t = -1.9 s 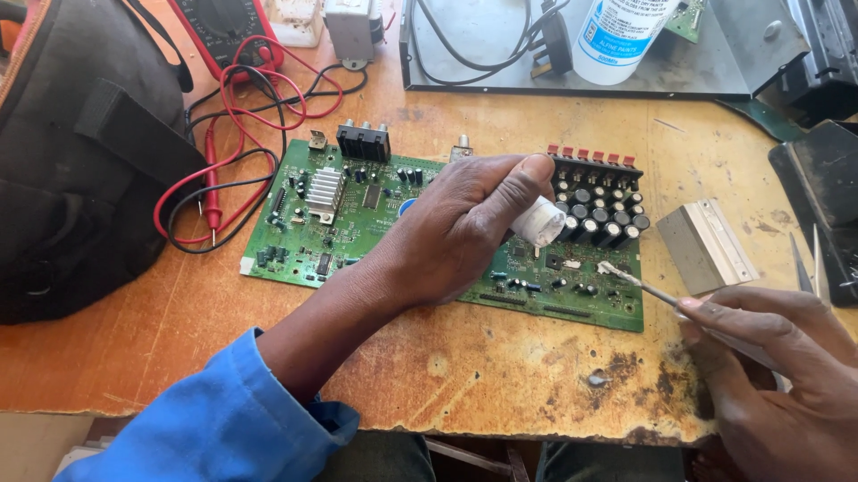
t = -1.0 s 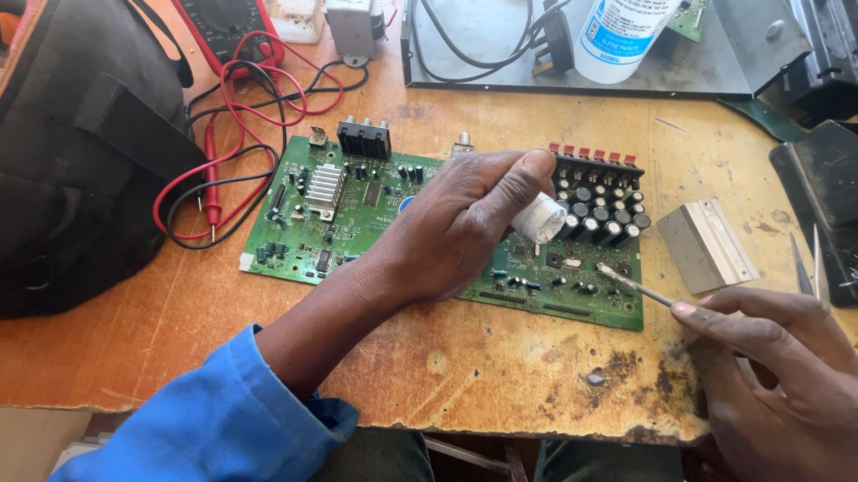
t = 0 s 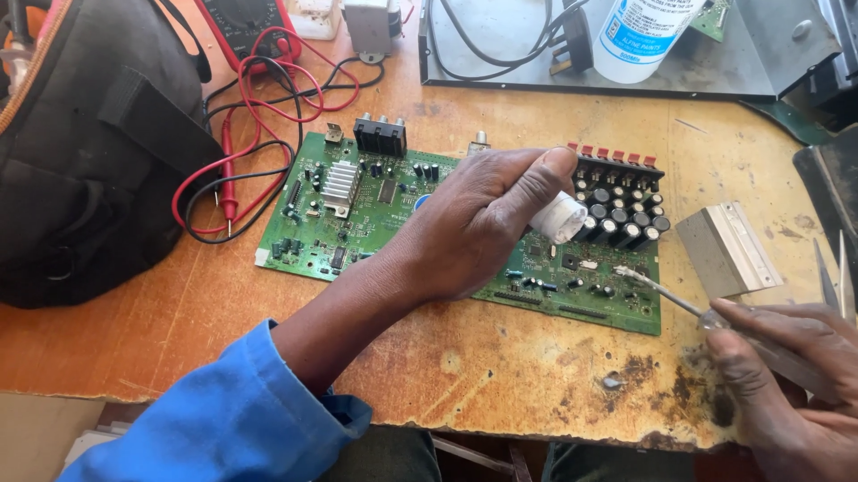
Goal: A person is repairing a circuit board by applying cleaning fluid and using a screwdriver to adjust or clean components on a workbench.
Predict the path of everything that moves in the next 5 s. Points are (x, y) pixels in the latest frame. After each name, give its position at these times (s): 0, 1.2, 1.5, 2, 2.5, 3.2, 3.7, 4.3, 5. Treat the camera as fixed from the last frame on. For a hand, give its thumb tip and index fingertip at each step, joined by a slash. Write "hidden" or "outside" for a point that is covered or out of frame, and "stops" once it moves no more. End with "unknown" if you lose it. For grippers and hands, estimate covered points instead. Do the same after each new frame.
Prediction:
clear-handled screwdriver: (727, 329) (737, 332) (732, 333) (739, 333) (731, 333) (732, 325) (735, 325) (737, 322) (695, 308)
right hand: (716, 337)/(722, 303) (722, 332)/(734, 304) (718, 333)/(731, 306) (729, 334)/(741, 310) (724, 332)/(726, 313) (735, 323)/(736, 309) (746, 324)/(738, 320) (756, 315)/(742, 319) (696, 305)/(684, 295)

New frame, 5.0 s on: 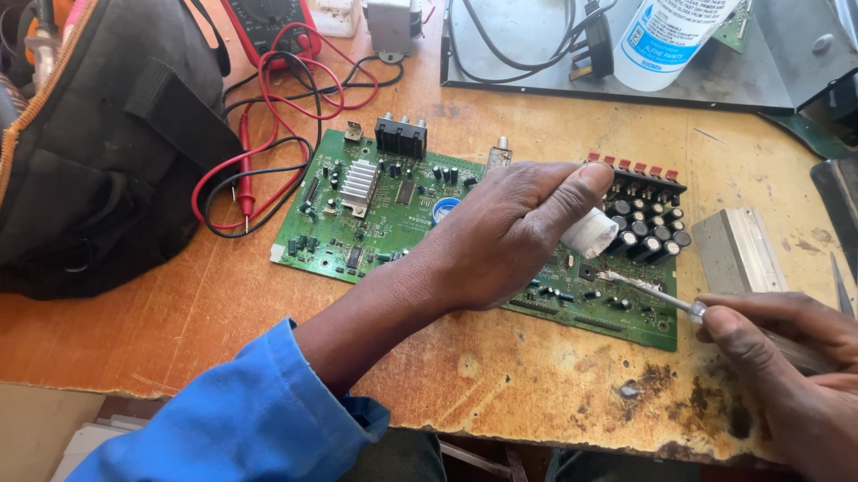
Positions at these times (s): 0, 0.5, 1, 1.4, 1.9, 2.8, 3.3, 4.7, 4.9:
small white paste jar: (590, 232) (590, 230) (590, 230) (589, 230) (588, 230) (590, 229) (592, 229) (558, 156) (515, 105)
clear-handled screwdriver: (711, 317) (715, 324) (708, 317) (713, 320) (714, 324) (716, 323) (720, 324) (785, 213) (772, 234)
left hand: (603, 173)/(560, 231) (603, 173)/(560, 231) (603, 173)/(556, 225) (603, 171)/(555, 228) (602, 170)/(559, 229) (603, 171)/(561, 228) (603, 171)/(563, 230) (548, 89)/(572, 165) (495, 42)/(530, 110)
right hand: (713, 315)/(700, 304) (695, 328)/(703, 310) (685, 321)/(690, 314) (696, 322)/(700, 329) (694, 326)/(698, 328) (691, 323)/(699, 325) (701, 323)/(708, 335) (767, 223)/(781, 242) (776, 210)/(795, 224)

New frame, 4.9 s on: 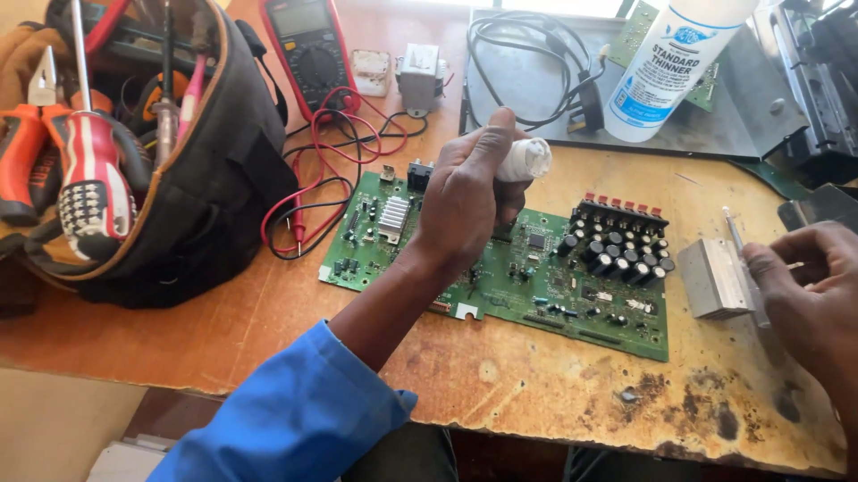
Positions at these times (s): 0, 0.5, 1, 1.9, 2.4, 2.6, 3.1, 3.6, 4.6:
small white paste jar: (523, 159) (449, 118) (458, 126) (506, 164) (525, 189) (541, 165) (578, 108) (593, 99) (552, 136)
blue jar cap: hidden (467, 241) (513, 186) (531, 156) (538, 167) (541, 171) (633, 92) (640, 89) (595, 128)
clear-handled screwdriver: (745, 265) (769, 257) stops
left hand: (507, 115)/(534, 163) (428, 81)/(449, 115) (439, 91)/(454, 133) (511, 126)/(523, 162) (530, 120)/(531, 143) (541, 135)/(533, 153) (575, 66)/(587, 119) (594, 66)/(583, 93) (547, 81)/(570, 157)
right hand: (748, 245)/(765, 257) (454, 253)/(493, 229) (494, 197)/(492, 173) (525, 181)/(523, 142) (540, 135)/(520, 144) (541, 130)/(509, 173) (605, 106)/(605, 70) (612, 118)/(613, 62) (571, 152)/(579, 102)

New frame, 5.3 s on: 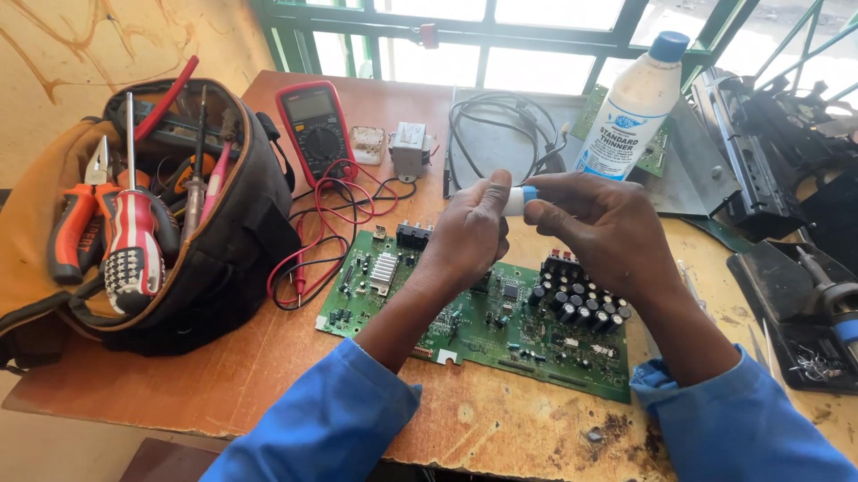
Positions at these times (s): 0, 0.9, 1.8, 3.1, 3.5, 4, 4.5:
small white paste jar: (511, 201) (518, 200) (508, 207) hidden (514, 197) (535, 200) (663, 222)
blue jar cap: (530, 198) (537, 199) (530, 207) (556, 233) (529, 197) hidden hidden
left hand: (501, 168)/(525, 203) (515, 161)/(525, 216) (507, 179)/(521, 230) (552, 207)/(517, 228) (492, 171)/(512, 229) (519, 160)/(524, 221) (646, 249)/(642, 230)
right hand: (525, 209)/(528, 184) (527, 210)/(532, 171) (516, 223)/(517, 183) (557, 184)/(546, 257) (517, 205)/(525, 203) (548, 173)/(527, 218) (654, 196)/(695, 240)

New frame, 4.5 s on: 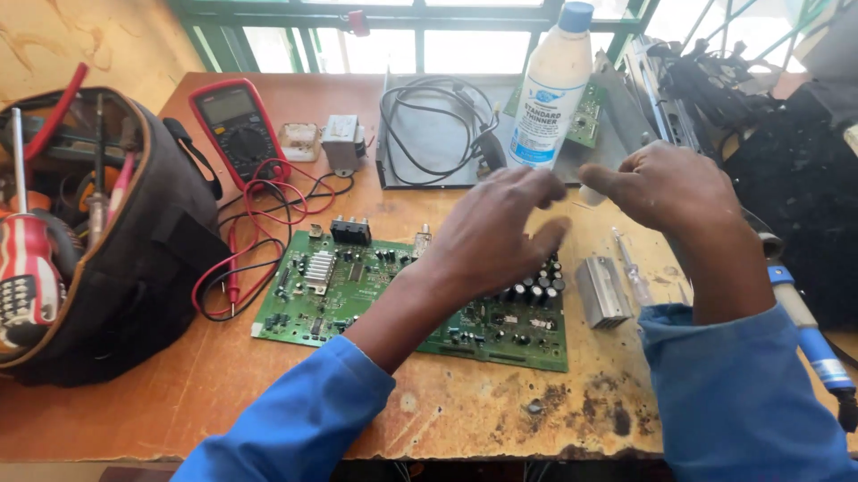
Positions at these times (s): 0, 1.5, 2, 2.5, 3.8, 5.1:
small white paste jar: (591, 193) (585, 225) stops
finned aluminium heat sink: (603, 291) (534, 308) (531, 308) (532, 309) (499, 304) (499, 304)
left hand: (565, 222)/(563, 203) (504, 323)/(511, 288) (497, 321)/(510, 293) (499, 320)/(504, 301) outside unknown
right hand: (579, 169)/(624, 208) (542, 342)/(534, 289) (540, 335)/(537, 296) (537, 336)/(536, 304) outside unknown

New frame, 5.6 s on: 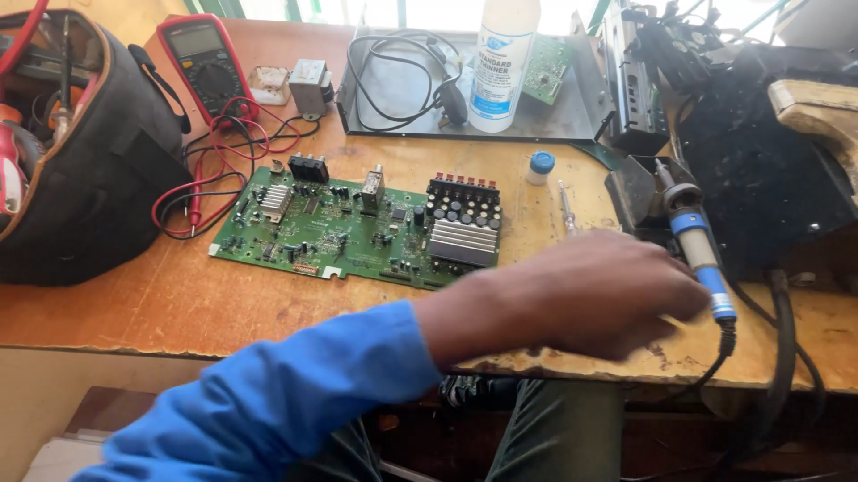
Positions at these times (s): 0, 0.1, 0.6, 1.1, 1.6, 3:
round speaker with screws stuck on it: hidden hidden (538, 283) (522, 248) (526, 226) (522, 228)
large green circuit board: (359, 229) (359, 229) (331, 226) (322, 216) stops
left hand: (687, 337)/(682, 326) (566, 290)/(555, 288) (478, 271)/(470, 288) (464, 259)/(476, 267) (503, 237)/(505, 212) (505, 231)/(504, 214)

